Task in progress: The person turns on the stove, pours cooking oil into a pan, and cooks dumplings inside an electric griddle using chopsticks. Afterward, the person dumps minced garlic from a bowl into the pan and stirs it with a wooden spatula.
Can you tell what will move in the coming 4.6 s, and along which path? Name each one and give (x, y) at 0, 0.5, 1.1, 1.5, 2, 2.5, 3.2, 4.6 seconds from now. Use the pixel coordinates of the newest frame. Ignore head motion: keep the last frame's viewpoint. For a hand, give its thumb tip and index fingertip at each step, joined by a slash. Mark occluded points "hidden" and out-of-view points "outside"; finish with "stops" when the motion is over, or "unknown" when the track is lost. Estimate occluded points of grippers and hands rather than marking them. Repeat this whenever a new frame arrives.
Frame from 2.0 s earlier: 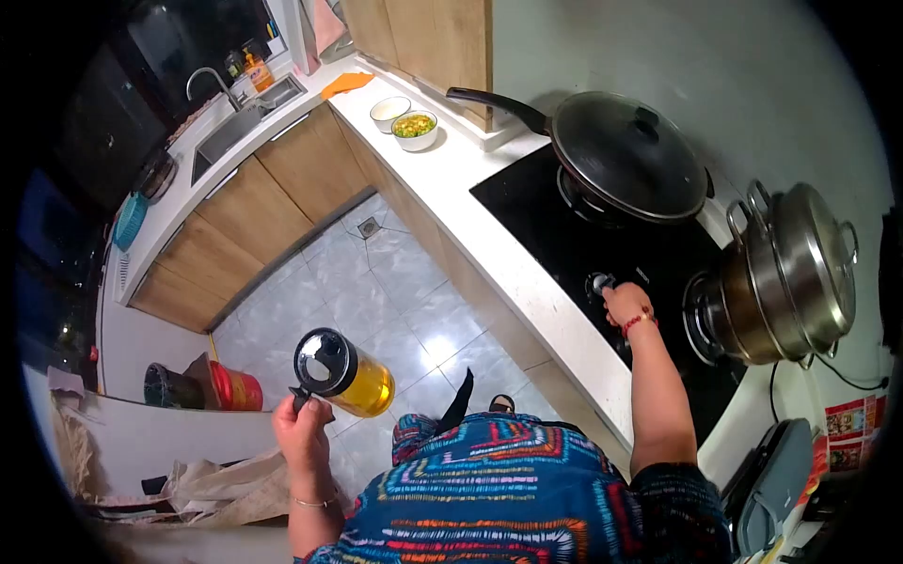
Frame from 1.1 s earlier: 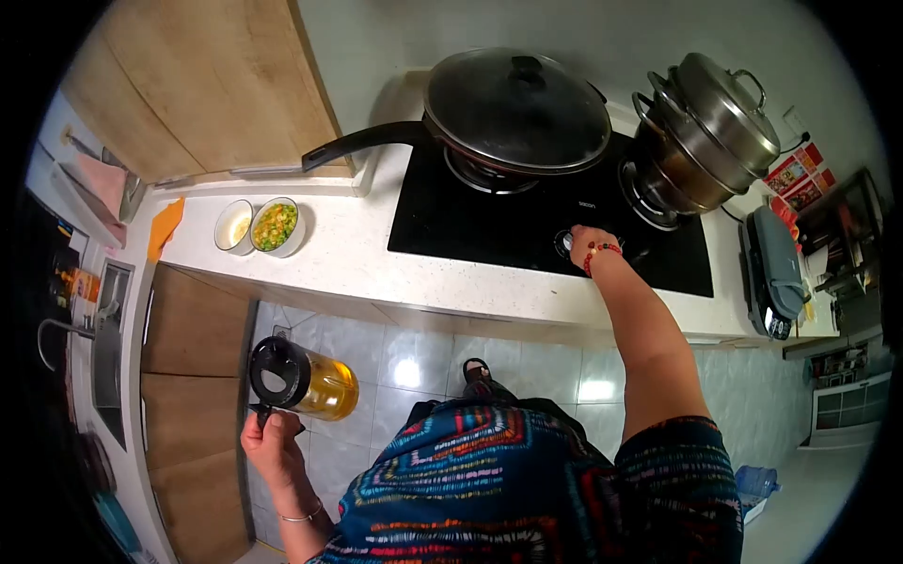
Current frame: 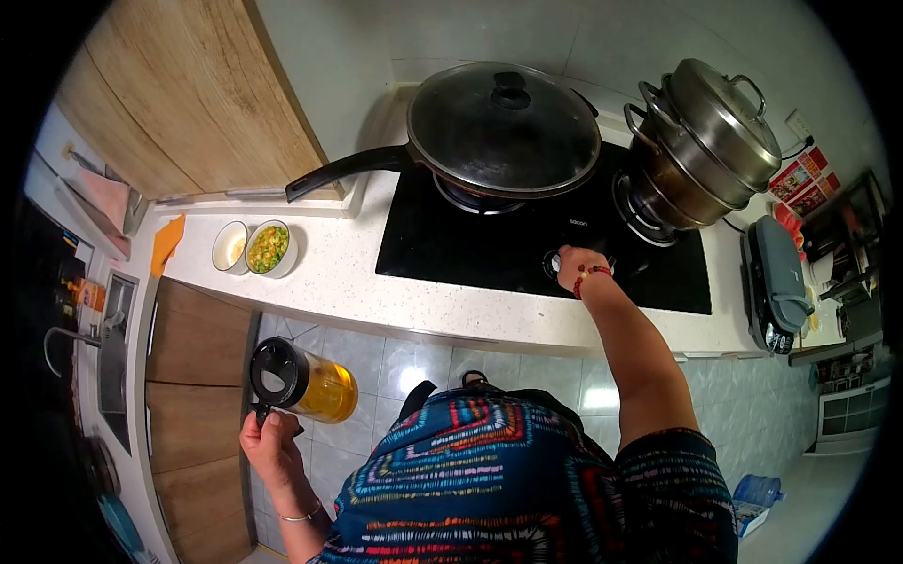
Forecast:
glass oil jug with black lid: (305, 382) (307, 382) (291, 395) (283, 427) (267, 421) (221, 437) (152, 479) (119, 402)
glass wok lid with black knob: (505, 127) (505, 127) (505, 127) (502, 129) (497, 106) (476, 145) (157, 319) (131, 301)
left hand: (272, 414)/(276, 423) (272, 414)/(278, 421) (267, 434)/(273, 440) (272, 462)/(276, 467) (256, 457)/(262, 462) (214, 462)/(221, 467) (154, 497)/(160, 503) (110, 418)/(111, 416)
right hand: (571, 264)/(566, 258) (566, 267)/(567, 258) (513, 97)/(522, 74) (504, 93)/(498, 73) (506, 73)/(502, 54) (511, 107)/(497, 76) (134, 305)/(124, 287) (164, 318)/(164, 305)

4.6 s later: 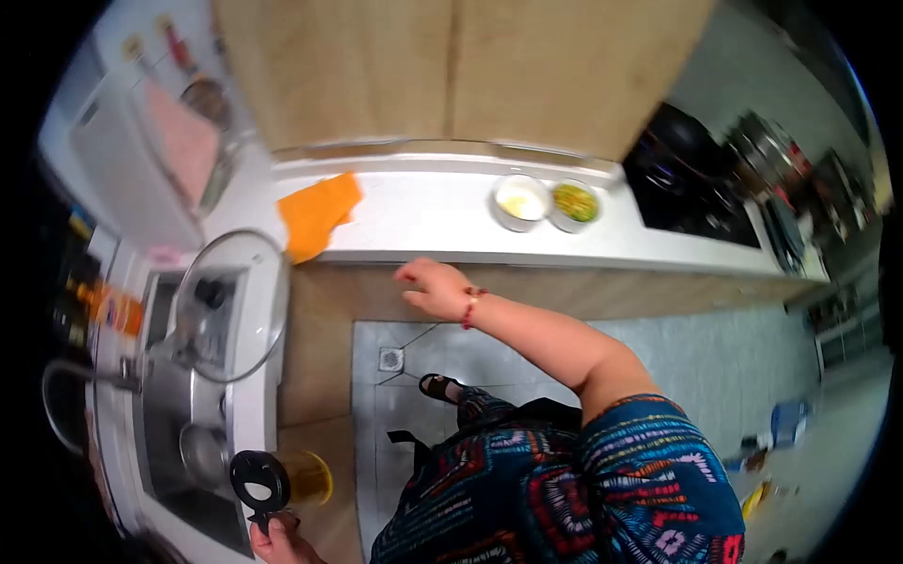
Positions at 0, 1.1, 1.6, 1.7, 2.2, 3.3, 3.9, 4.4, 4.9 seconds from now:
glass oil jug with black lid: (284, 479) (594, 245) (590, 215) (596, 212) (700, 161) (695, 114) stops
left hand: (271, 518)/(269, 513) (587, 242)/(580, 257) (583, 209)/(574, 227) (590, 205)/(583, 220) (694, 139)/(688, 147) (713, 102)/(700, 88) (712, 102)/(701, 89) (712, 105)/(701, 89) (711, 109)/(701, 97)
right hand: (409, 296)/(400, 277) (648, 139)/(639, 139) (635, 130)/(626, 128) (639, 130)/(627, 129) (661, 212)/(660, 214) (674, 235)/(676, 237) stops

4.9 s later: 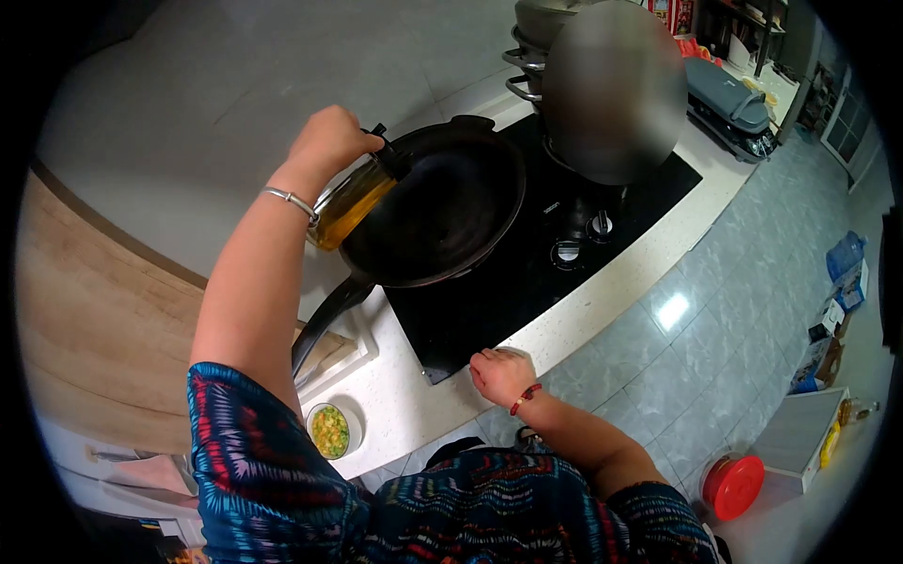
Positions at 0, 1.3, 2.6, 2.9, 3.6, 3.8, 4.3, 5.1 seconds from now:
glass oil jug with black lid: (357, 199) (326, 224) (307, 230) (304, 232) (306, 227) (308, 227) (323, 223) (363, 180)
left hand: (374, 144)/(350, 143) (342, 163)/(317, 159) (321, 164)/(292, 164) (318, 165)/(289, 165) (319, 158)/(292, 160) (321, 160)/(295, 159) (328, 153)/(304, 159) (291, 133)/(277, 167)
right hand: (477, 366)/(482, 368) (477, 368)/(483, 368) (477, 366)/(483, 368) (476, 367)/(482, 369) (477, 368)/(483, 368) (477, 368)/(483, 368) (476, 366)/(482, 367) (559, 407)/(562, 405)

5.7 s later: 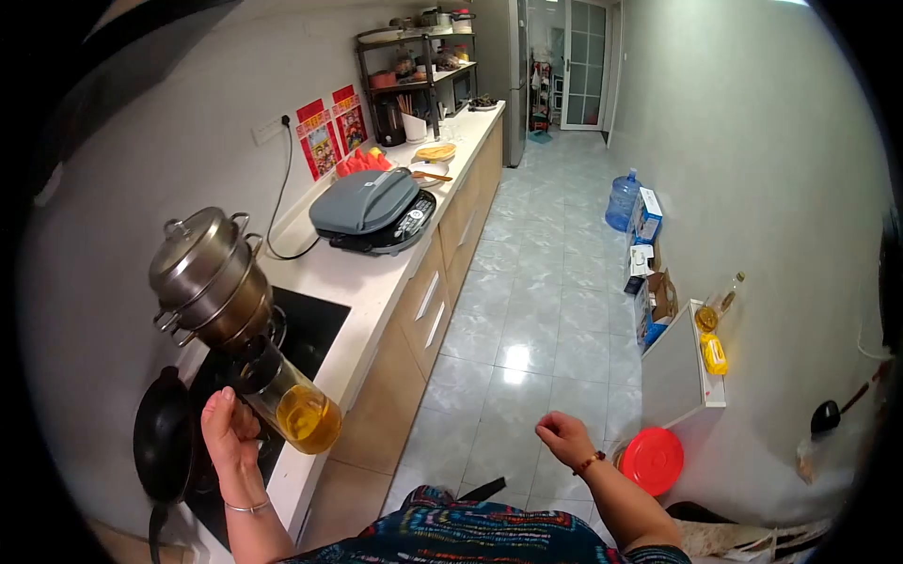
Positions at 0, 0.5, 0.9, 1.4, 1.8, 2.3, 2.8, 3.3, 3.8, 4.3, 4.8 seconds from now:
glass oil jug with black lid: (286, 398) (432, 187) (492, 135) (486, 104) (487, 74) (468, 59) (435, 56) (421, 57) (408, 60) (383, 74) (385, 71)
left hand: (225, 387)/(225, 415) (399, 179)/(391, 190) (468, 128)/(465, 136) (467, 100)/(468, 104) (470, 68)/(472, 73) (455, 48)/(458, 52) (424, 46)/(427, 49) (411, 47)/(414, 49) (402, 52)/(404, 55) (378, 69)/(375, 68) (383, 66)/(378, 68)
right hand: (538, 429)/(540, 428) (635, 439)/(639, 442) (651, 349)/(654, 354) (586, 209)/(587, 211) (609, 230)/(611, 232) (573, 151)/(573, 152) (528, 127)/(527, 128) (481, 117)/(480, 117) (472, 123)/(471, 124) stops

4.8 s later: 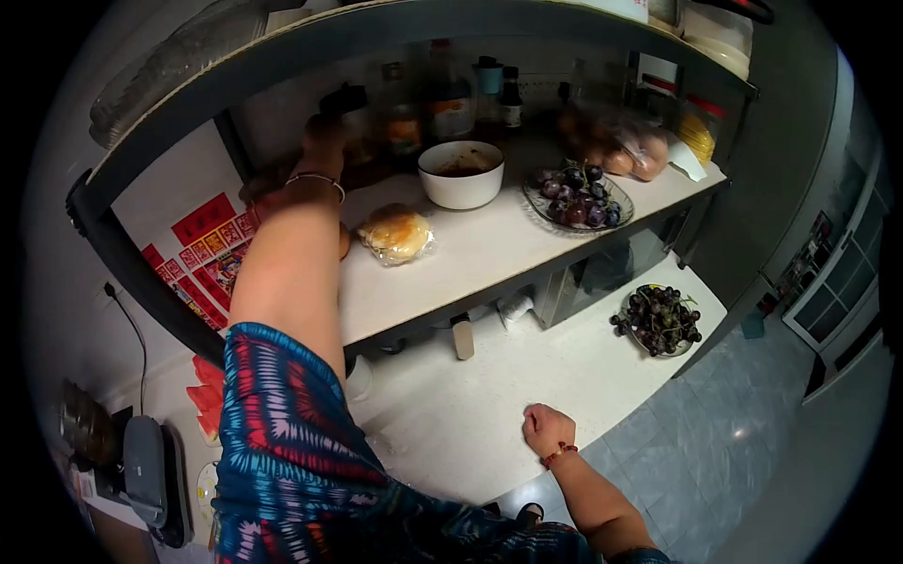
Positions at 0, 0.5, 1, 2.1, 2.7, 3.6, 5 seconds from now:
left hand: (344, 119)/(338, 121) (416, 121)/(366, 89) (466, 547)/(439, 531) outside outside outside outside
right hand: (530, 418)/(530, 415) (531, 420)/(530, 418) (531, 414)/(543, 426) outside outside (221, 563)/(221, 561) (219, 553)/(222, 550)

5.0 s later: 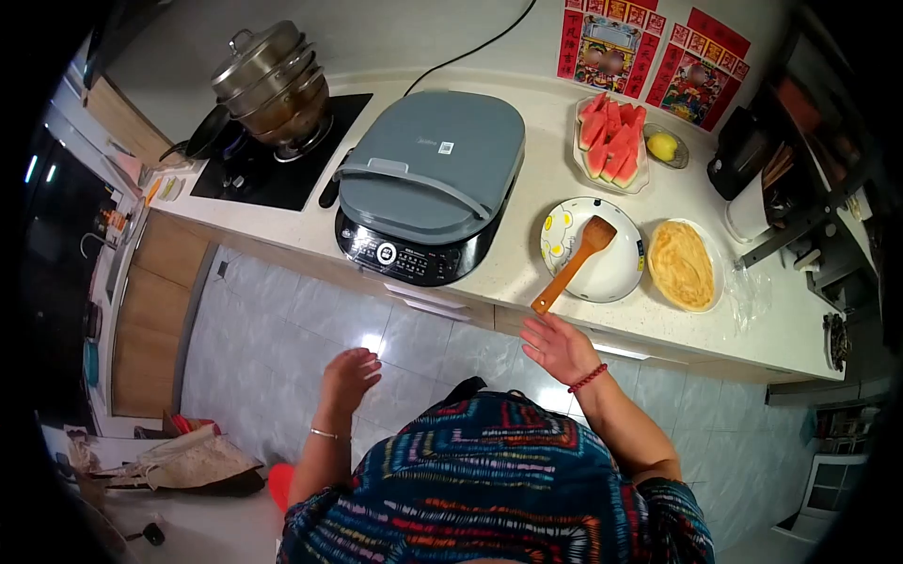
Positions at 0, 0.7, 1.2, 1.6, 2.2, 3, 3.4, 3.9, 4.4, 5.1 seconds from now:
pair of long wooden chopsticks: hidden hidden (787, 165) (774, 164) (782, 161) (544, 202) (289, 280) (432, 293) (518, 258) (490, 242)
left hand: (352, 354)/(362, 352) (402, 314)/(407, 319) (463, 328)/(464, 336) (481, 348)/(479, 352) (517, 318)/(515, 320) (574, 242)/(584, 255) (338, 283)/(353, 295) (313, 251)/(315, 256) (372, 278)/(363, 284) (339, 170)/(335, 158)
right hand: (551, 317)/(539, 313) (596, 322)/(582, 320) (777, 196)/(776, 193) (772, 160)/(772, 157) (795, 136)/(797, 131) (636, 235)/(646, 192) (339, 369)/(334, 358) (574, 364)/(531, 324) (665, 306)/(615, 286) (610, 351)/(566, 316)

